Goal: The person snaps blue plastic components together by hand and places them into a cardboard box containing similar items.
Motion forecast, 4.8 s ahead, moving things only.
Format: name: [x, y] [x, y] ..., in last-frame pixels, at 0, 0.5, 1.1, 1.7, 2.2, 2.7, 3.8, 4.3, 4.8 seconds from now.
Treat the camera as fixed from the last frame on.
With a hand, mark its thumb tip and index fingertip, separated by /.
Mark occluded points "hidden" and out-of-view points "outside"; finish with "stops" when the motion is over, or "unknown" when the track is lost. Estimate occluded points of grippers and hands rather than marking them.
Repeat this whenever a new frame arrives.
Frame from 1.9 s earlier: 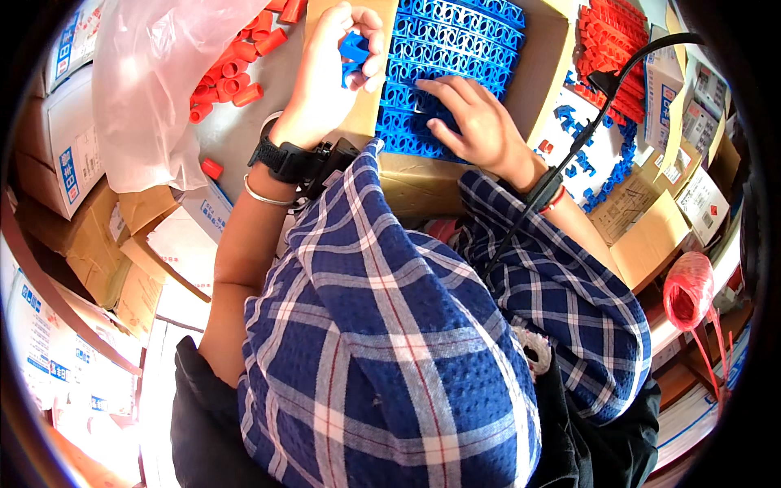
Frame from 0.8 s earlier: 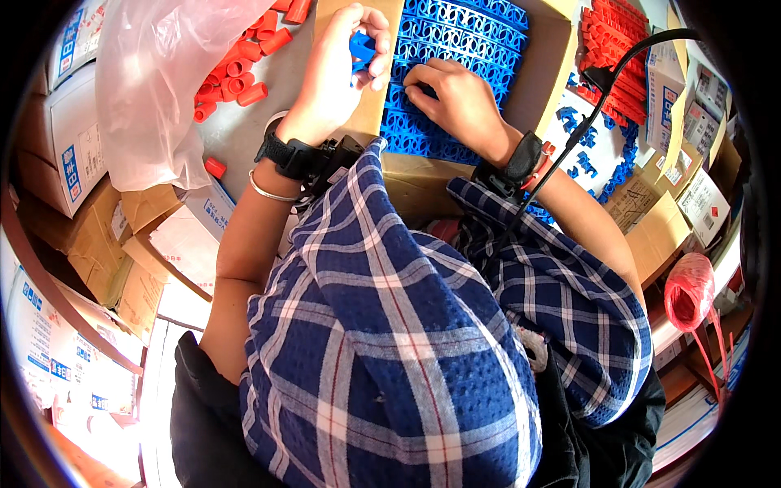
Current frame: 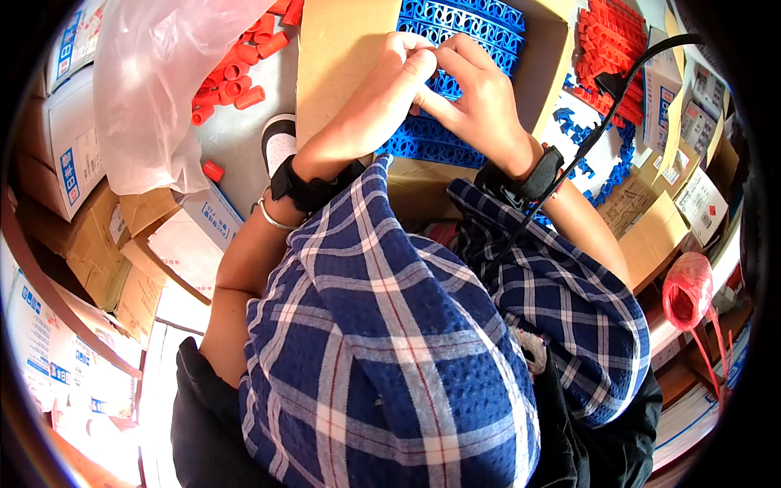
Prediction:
handful of blue plastic clips: [355, 52] [340, 45] hidden hidden hidden hidden hidden hidden hidden
small blue plastic clip: hidden [417, 68] [402, 74] [402, 75] [400, 83] stops
left hand: [423, 51]/[434, 50] [314, 0]/[344, 6] [340, 10]/[367, 22] stops
right hand: [410, 85]/[424, 65] [423, 80]/[423, 68] [404, 79]/[402, 70] [407, 80]/[405, 70] [403, 93]/[400, 77] stops

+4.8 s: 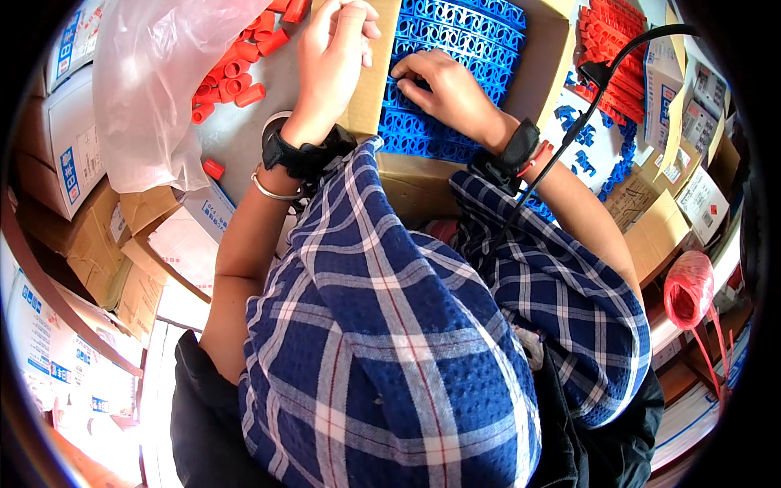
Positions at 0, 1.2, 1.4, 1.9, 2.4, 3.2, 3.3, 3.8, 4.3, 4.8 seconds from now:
small blue plastic clip: hidden [399, 77] [399, 69] [419, 71] [418, 81] [410, 75] [411, 75] [410, 77] hidden hidden
right hand: [402, 84]/[399, 75] [415, 84]/[409, 62] [410, 92]/[418, 73] [428, 85]/[433, 74] [420, 88]/[420, 77] [416, 85]/[412, 67] [416, 85]/[412, 67] [417, 85]/[410, 69] [545, 78]/[549, 62] [586, 174]/[602, 178]

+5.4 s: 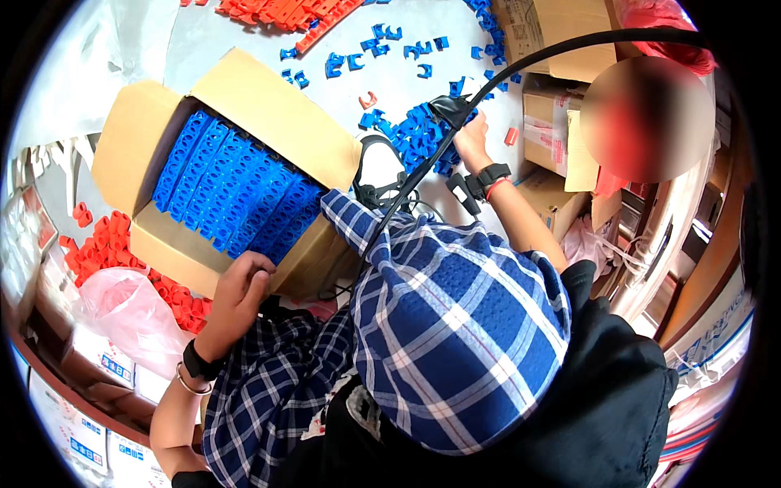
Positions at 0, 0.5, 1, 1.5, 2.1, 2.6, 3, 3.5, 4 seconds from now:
pile of loose blue plastic clips: [421, 134] [406, 102] [377, 76] [365, 86] [329, 102] stops
handful of blue plastic clips: hidden hidden hidden [385, 61] [371, 46] [238, 212] [240, 213] [204, 192] [203, 193]
left hand: [260, 269]/[265, 268] [269, 259]/[272, 259] [291, 232]/[290, 228] [276, 209]/[281, 213] [256, 165]/[279, 168] [226, 179]/[242, 174] [224, 180]/[245, 184] [207, 182]/[221, 182] [212, 183]/[218, 180]
right hand: [441, 111]/[476, 109] [382, 118]/[428, 73] [375, 114]/[379, 49] [377, 81]/[378, 55] [360, 65]/[357, 43] [240, 232]/[220, 208] [245, 221]/[225, 207] [220, 183]/[219, 166] [219, 186]/[213, 165]

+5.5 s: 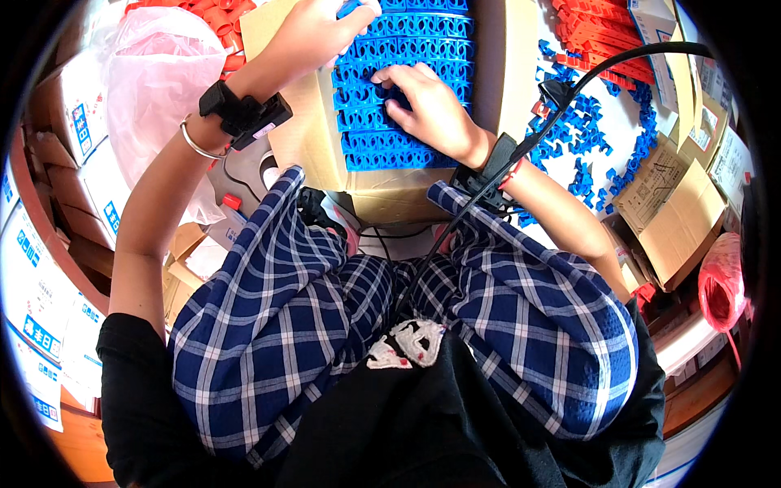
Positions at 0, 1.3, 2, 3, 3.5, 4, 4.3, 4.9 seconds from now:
handful of blue plastic clips: [350, 10] [392, 66] hidden hidden hidden hidden hidden hidden
small blue plastic clip: hidden [396, 65] [402, 87] [410, 100] [405, 99] hidden hidden hidden
small blue plastic clip: hidden hidden hidden hidden hidden hidden [386, 67] [414, 76]
left hand: [373, 10]/[373, 17] [390, 79]/[403, 52] [401, 107]/[418, 74] [377, 98]/[382, 80] [378, 102]/[385, 81] [389, 79]/[389, 69] [391, 22]/[419, 49] [410, 43]/[438, 69]
right hand: [391, 99]/[379, 78] [413, 73]/[415, 48] [407, 97]/[406, 87] [411, 105]/[412, 96] [410, 103]/[407, 95] [422, 87]/[420, 71] [406, 91]/[411, 57] [422, 82]/[424, 65]

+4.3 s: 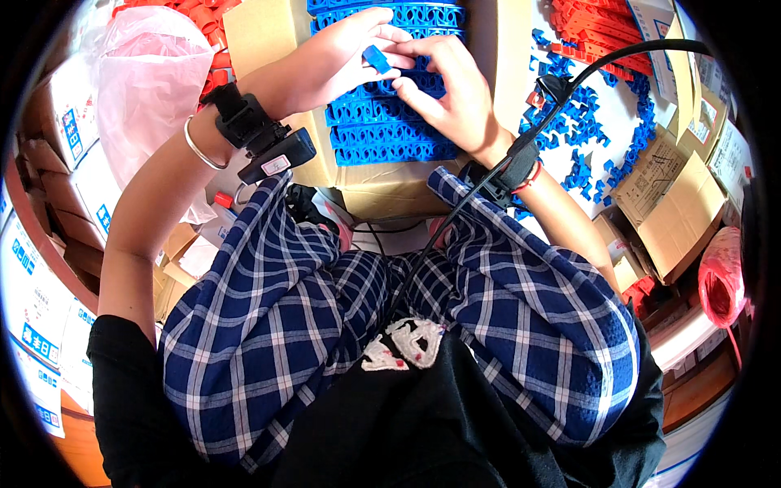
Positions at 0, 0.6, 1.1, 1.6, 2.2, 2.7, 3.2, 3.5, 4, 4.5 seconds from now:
small blue plastic clip: [376, 59] [405, 67] [415, 56] [414, 86] [414, 91] hidden hidden hidden hidden hidden
left hand: [381, 12]/[411, 40] [401, 34]/[431, 60] [404, 40]/[421, 70] [377, 91]/[388, 65] [379, 92]/[390, 69] [377, 92]/[382, 71] [385, 87]/[390, 71] [397, 88]/[402, 75] [398, 90]/[401, 81] [435, 70]/[443, 75]
right hand: [397, 82]/[402, 48] [413, 73]/[415, 55] [419, 72]/[420, 55] [422, 94]/[421, 87] [419, 96]/[417, 88] [518, 73]/[528, 53] [533, 87]/[561, 68] [535, 87]/[559, 71] [551, 86]/[558, 70] [547, 94]/[569, 70]

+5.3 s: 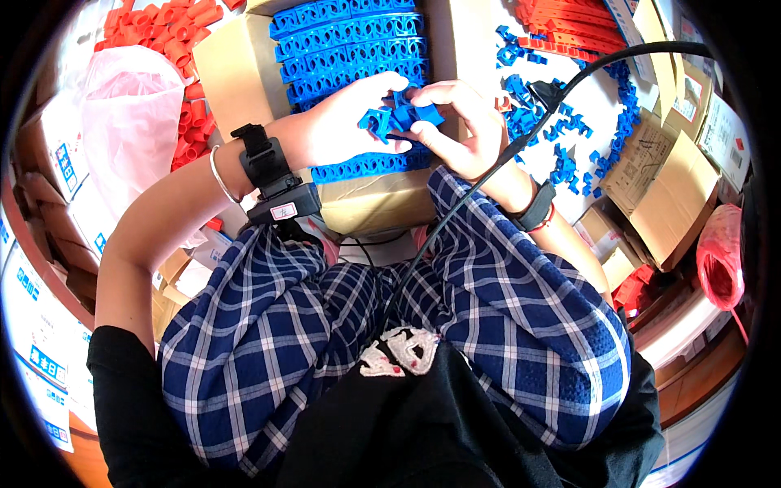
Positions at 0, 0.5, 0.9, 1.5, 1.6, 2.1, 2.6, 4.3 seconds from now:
handful of blue plastic clips: [390, 118] [376, 138] [379, 164] [374, 183] [374, 182] [371, 175] [371, 173] [374, 154]
small blue plastic clip: [427, 115] [457, 85] [419, 110] [405, 97] [403, 94] [393, 95] [388, 99] hidden
left hand: [397, 80]/[415, 94] [394, 102]/[404, 128] [401, 135]/[408, 156] [399, 160]/[400, 177] [399, 158]/[399, 176] [392, 149]/[396, 170] [393, 148]/[397, 168] [399, 109]/[405, 134]
right hand: [416, 127]/[418, 105] [454, 88]/[449, 72] [427, 107]/[420, 102] [423, 98]/[400, 88] [418, 101]/[396, 86] [410, 106]/[395, 89] [408, 109]/[387, 91] [401, 136]/[422, 124]

